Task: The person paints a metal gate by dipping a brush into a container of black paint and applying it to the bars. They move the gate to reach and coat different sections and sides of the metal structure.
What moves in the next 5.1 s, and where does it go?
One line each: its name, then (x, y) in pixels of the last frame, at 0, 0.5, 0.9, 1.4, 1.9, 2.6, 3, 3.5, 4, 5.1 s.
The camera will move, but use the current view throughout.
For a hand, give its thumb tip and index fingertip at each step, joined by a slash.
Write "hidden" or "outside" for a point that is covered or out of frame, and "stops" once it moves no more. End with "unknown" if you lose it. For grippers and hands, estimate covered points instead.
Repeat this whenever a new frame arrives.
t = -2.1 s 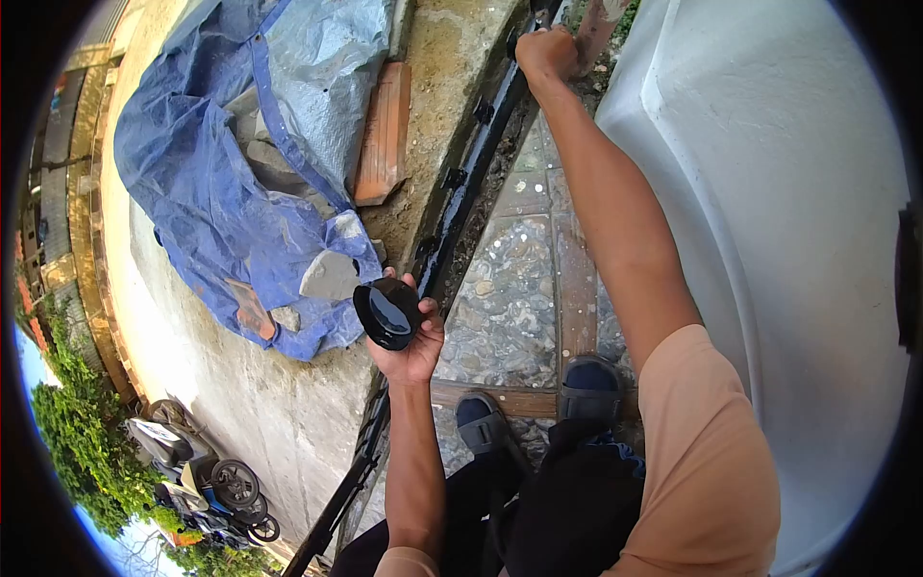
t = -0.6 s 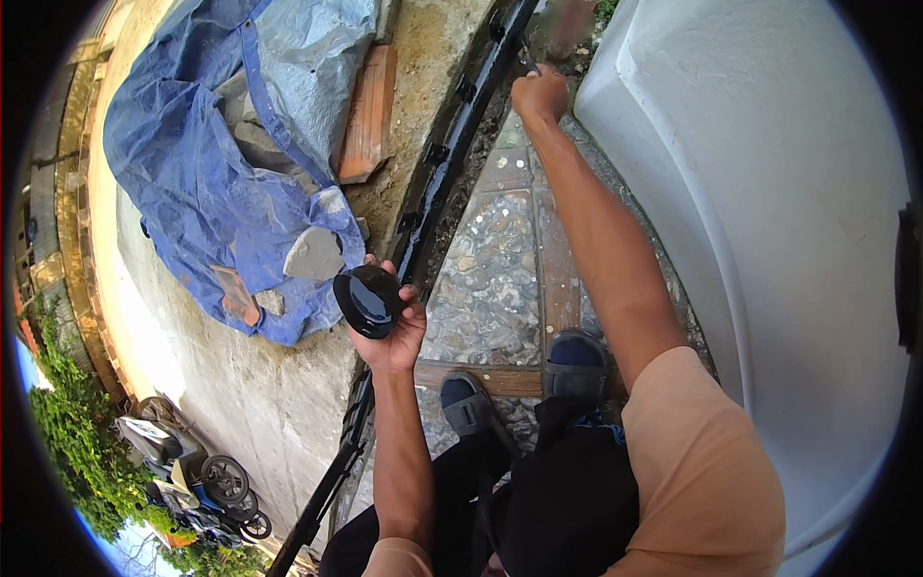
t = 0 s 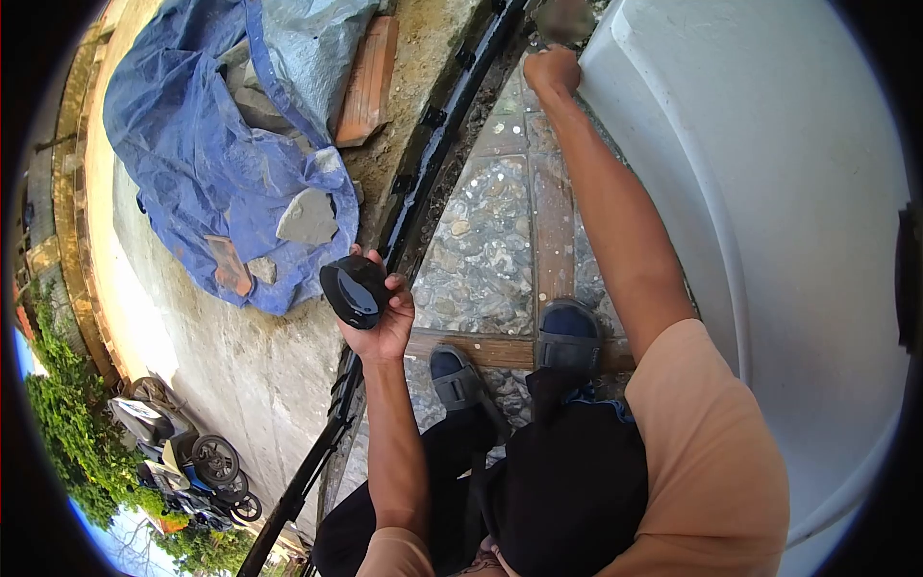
right hand: (534, 58)/(539, 56) (524, 47)/(534, 47) (535, 50)/(535, 62) (538, 37)/(544, 47) (533, 41)/(534, 50) (527, 47)/(529, 60) (534, 50)/(532, 65) (531, 38)/(540, 44) (537, 26)/(552, 31) (536, 35)/(542, 36)

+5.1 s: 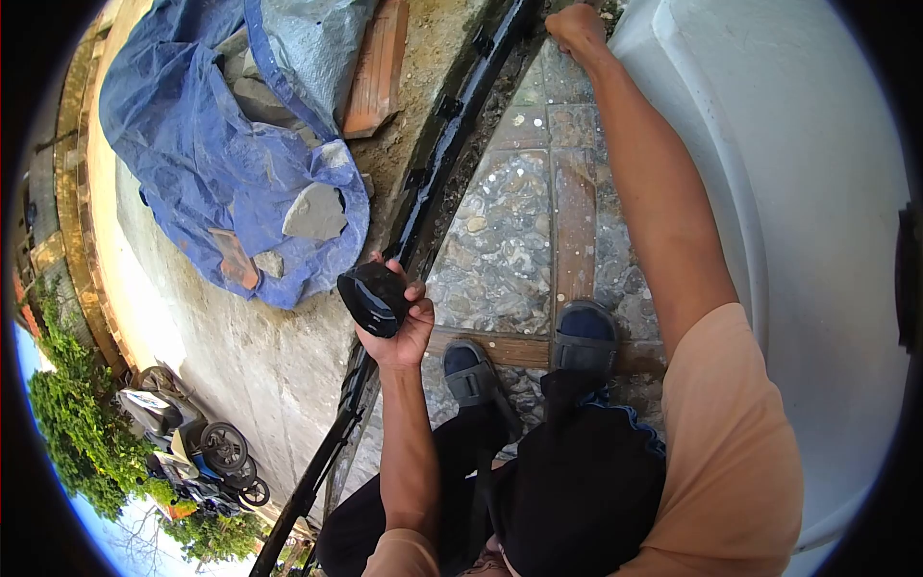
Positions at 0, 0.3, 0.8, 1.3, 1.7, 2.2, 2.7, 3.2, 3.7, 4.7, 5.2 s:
black paint container: (374, 299) (372, 307) (368, 305) (370, 304) (371, 307) (368, 313) (366, 319) (369, 314) (373, 307) (372, 299) (372, 296)
right hand: (559, 22)/(565, 23) (547, 24)/(551, 35) (563, 12)/(570, 13) (560, 15)/(568, 16) (559, 16)/(565, 17) (545, 36)/(550, 47) (553, 44)/(561, 47) (561, 35)/(568, 37) (552, 29)/(568, 30) (553, 24)/(561, 24) (558, 24)/(569, 24)

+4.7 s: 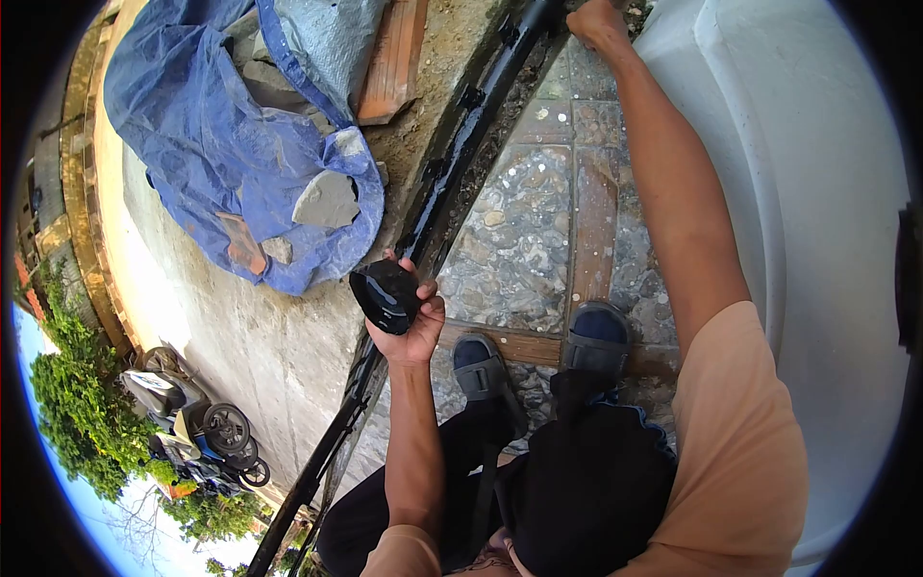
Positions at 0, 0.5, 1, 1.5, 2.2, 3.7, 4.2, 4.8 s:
black paint container: (387, 296) (386, 293) (387, 286) (387, 287) (398, 299) (383, 313) (393, 313) (384, 322)
small paintbrush: (576, 10) (575, 9) (584, 3) (592, 11) (585, 38) (550, 48) (581, 51) (596, 12)
left hand: (372, 282)/(386, 251) (367, 281)/(387, 247) (372, 271)/(391, 240) (369, 273)/(391, 241) (383, 284)/(401, 250) (368, 300)/(384, 266) (376, 298)/(392, 266) (365, 308)/(381, 273)
right hand: (582, 17)/(590, 17) (586, 17)/(598, 18) (586, 12)/(592, 17) (602, 14)/(600, 19) (595, 57)/(591, 62) (552, 58)/(545, 63) (589, 80)/(575, 84) (595, 34)/(586, 41)

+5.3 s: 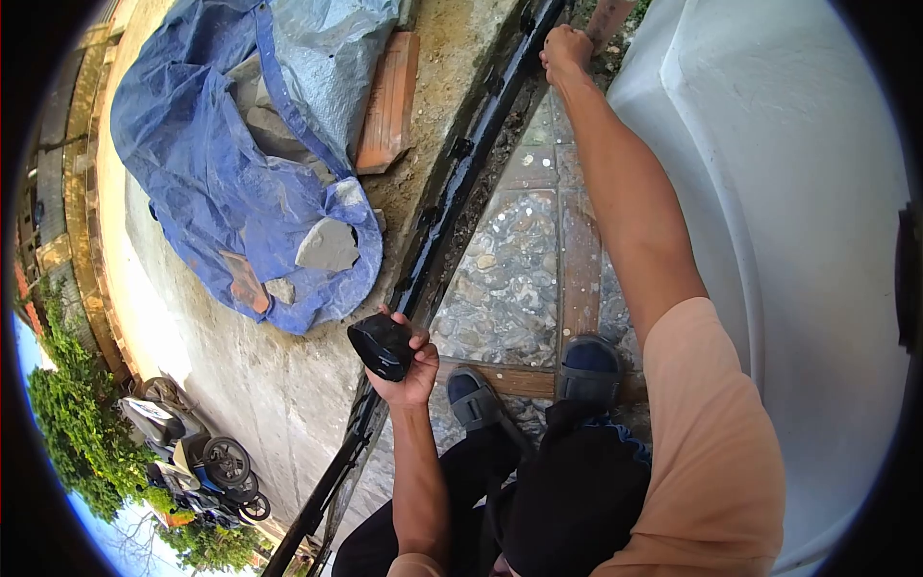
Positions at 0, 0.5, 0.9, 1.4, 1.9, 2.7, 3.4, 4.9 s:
black paint container: (382, 346) (388, 330) (387, 326) (382, 326) (383, 319) (389, 318) (383, 319) (382, 375)
small paintbrush: (564, 20) (563, 22) (555, 1) hidden hidden (569, 16) outside (560, 197)
left hand: (366, 334)/(381, 304) (370, 315)/(387, 286) (369, 312)/(386, 283) (364, 312)/(381, 284) (365, 306)/(383, 276) (371, 305)/(392, 277) (364, 304)/(385, 276) (367, 367)/(376, 337)
right hand: (564, 28)/(554, 34) (563, 34)/(554, 39) (551, 11)/(567, 10) outside (555, 20)/(571, 15) (557, 35)/(575, 24) (569, 4)/(561, 10) (553, 194)/(544, 172)

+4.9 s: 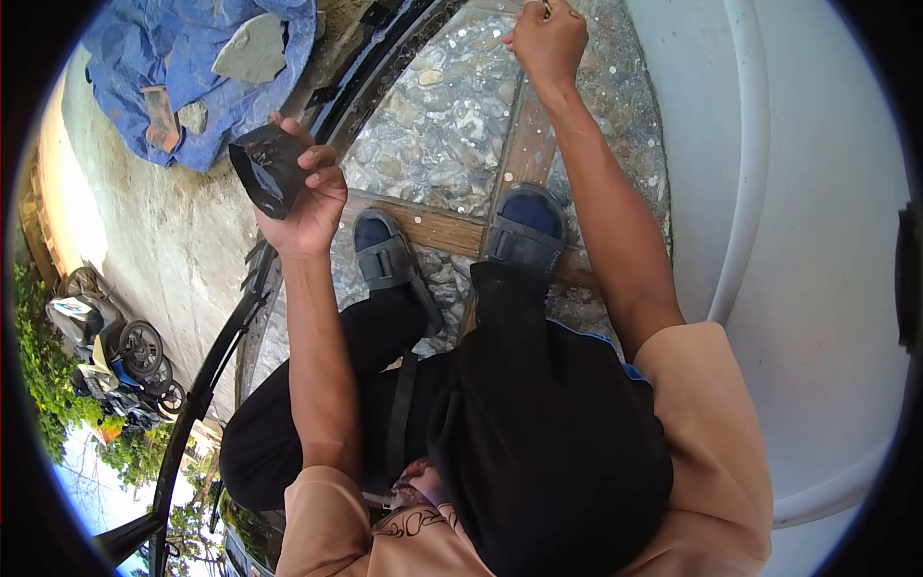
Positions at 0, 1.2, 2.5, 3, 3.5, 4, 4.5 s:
black paint container: (270, 169) (221, 225) (260, 305) (259, 303) (272, 341) (279, 348) (277, 363)
small paintbrush: (547, 9) (400, 81) (322, 179) (370, 118) (312, 203) (294, 246) (284, 274)
left hand: (252, 157)/(273, 114) (202, 216)/(219, 174) (241, 293)/(263, 270) (241, 295)/(256, 270) (257, 337)/(263, 314) (264, 345)/(269, 324) (264, 360)/(264, 341)
right hand: (541, 1)/outside (410, 90)/(409, 95) (343, 186)/(342, 169) (371, 133)/(377, 126) (320, 218)/(326, 209) (308, 251)/(307, 253) (297, 278)/(300, 270)

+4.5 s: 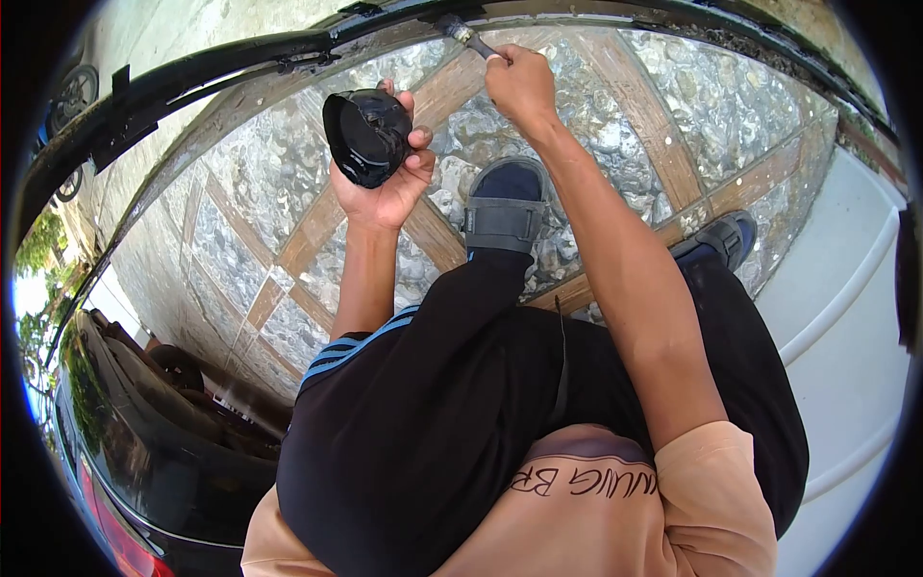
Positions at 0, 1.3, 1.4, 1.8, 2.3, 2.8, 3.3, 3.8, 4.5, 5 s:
black paint container: (366, 137) (298, 224) (300, 224) (293, 226) (309, 216) (305, 224) (316, 226) (316, 227) (327, 227) (328, 228)
small paintbrush: (470, 39) (487, 28) (482, 38) (489, 25) (440, 53) (363, 75) (328, 87) (330, 91) (294, 133) (244, 130)
left hand: (339, 116)/(387, 83) (277, 219)/(285, 186) (279, 219)/(288, 186) (272, 223)/(281, 187) (288, 226)/(295, 185) (289, 232)/(287, 197) (295, 236)/(300, 195) (292, 239)/(302, 194) (308, 241)/(310, 206) (313, 244)/(314, 210)
right hand: (497, 58)/(492, 55) (502, 46)/(509, 35) (502, 56)/(506, 41) (504, 39)/(506, 26) (448, 64)/(443, 50) (365, 86)/(367, 72) (320, 91)/(333, 79) (328, 95)/(333, 80) (290, 141)/(291, 125) (245, 139)/(243, 122)

